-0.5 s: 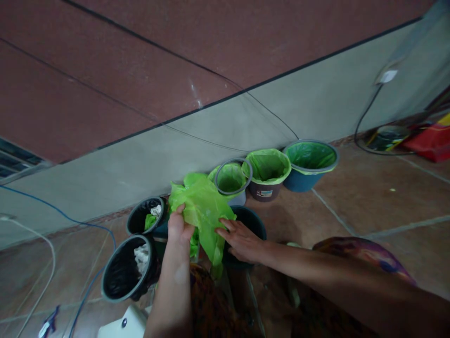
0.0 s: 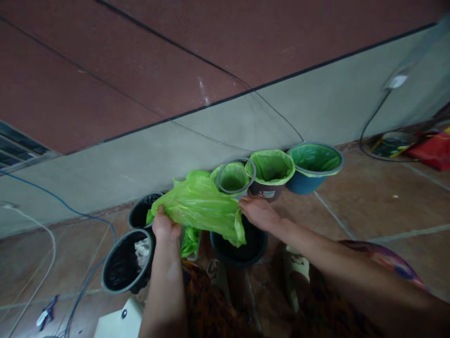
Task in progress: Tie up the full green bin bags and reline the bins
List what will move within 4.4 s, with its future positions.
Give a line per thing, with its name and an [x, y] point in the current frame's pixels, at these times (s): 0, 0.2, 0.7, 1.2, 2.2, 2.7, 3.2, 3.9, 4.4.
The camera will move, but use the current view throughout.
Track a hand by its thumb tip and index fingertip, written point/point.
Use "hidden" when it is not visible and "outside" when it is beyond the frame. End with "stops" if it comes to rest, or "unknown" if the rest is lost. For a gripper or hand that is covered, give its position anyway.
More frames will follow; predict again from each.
green plastic bin bag: [204, 208] [214, 207] [232, 200] [228, 207] [235, 201] [233, 205] [232, 205] [234, 210] [216, 239]
left hand: [164, 206]/[167, 199] [161, 210]/[161, 208] [177, 207]/[177, 200] [167, 208]/[166, 200] [173, 205]/[170, 199] [168, 202]/[170, 202] [157, 203]/[161, 204] [155, 210]/[156, 206] [239, 204]/[239, 196]
right hand: [243, 208]/[241, 211] [262, 184]/[259, 184] [281, 161]/[281, 164] [261, 187]/[257, 176] [281, 168]/[285, 161] unknown

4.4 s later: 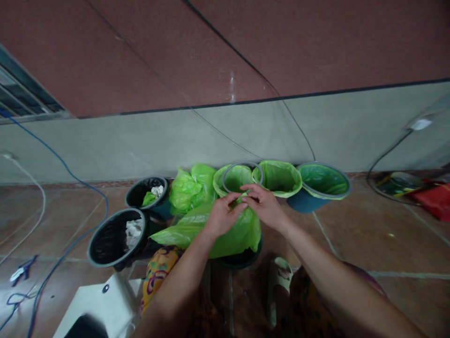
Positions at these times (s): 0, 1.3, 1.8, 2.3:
green plastic bin bag: [218, 235] [212, 223] [203, 219] [205, 209]
left hand: [248, 205]/[249, 198] [187, 185]/[186, 183] [154, 183]/[152, 189] [146, 186]/[144, 192]
right hand: [242, 199]/[239, 191] [242, 211]/[240, 215] [245, 207]/[244, 206] [262, 207]/[256, 208]

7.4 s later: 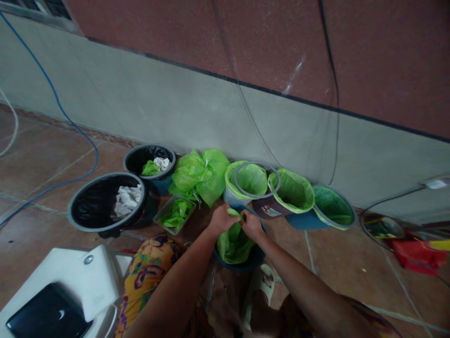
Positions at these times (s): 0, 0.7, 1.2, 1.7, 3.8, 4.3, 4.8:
green plastic bin bag: [235, 240] [240, 237] [245, 237] [243, 240] [238, 246] [247, 244] [246, 246]
left hand: [236, 219]/[232, 214] [210, 210]/[213, 209] [211, 211]/[214, 211] [233, 212]/[231, 195] [252, 243]/[250, 233] unknown
right hand: [241, 220]/[240, 217] [258, 234]/[258, 231] [261, 222]/[261, 223] [256, 217]/[254, 215] [259, 228]/[255, 226] [271, 225]/[270, 224] [271, 233]/[269, 231]

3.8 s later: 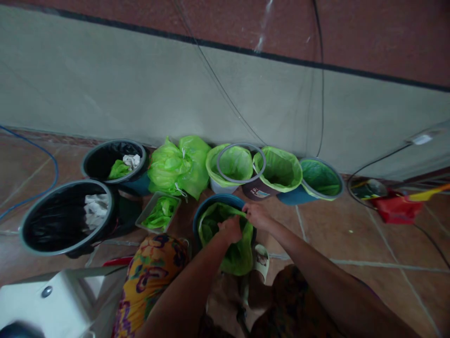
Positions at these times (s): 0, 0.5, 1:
green plastic bin bag: [226, 238] [235, 235] [234, 236]
right hand: [246, 216]/[242, 214] [257, 212]/[257, 210] [258, 219]/[257, 217]

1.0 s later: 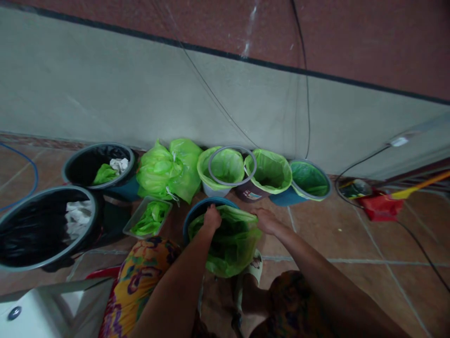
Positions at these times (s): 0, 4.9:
green plastic bin bag: [226, 240] [217, 242]
right hand: [250, 222]/[248, 221] [233, 287]/[227, 285]

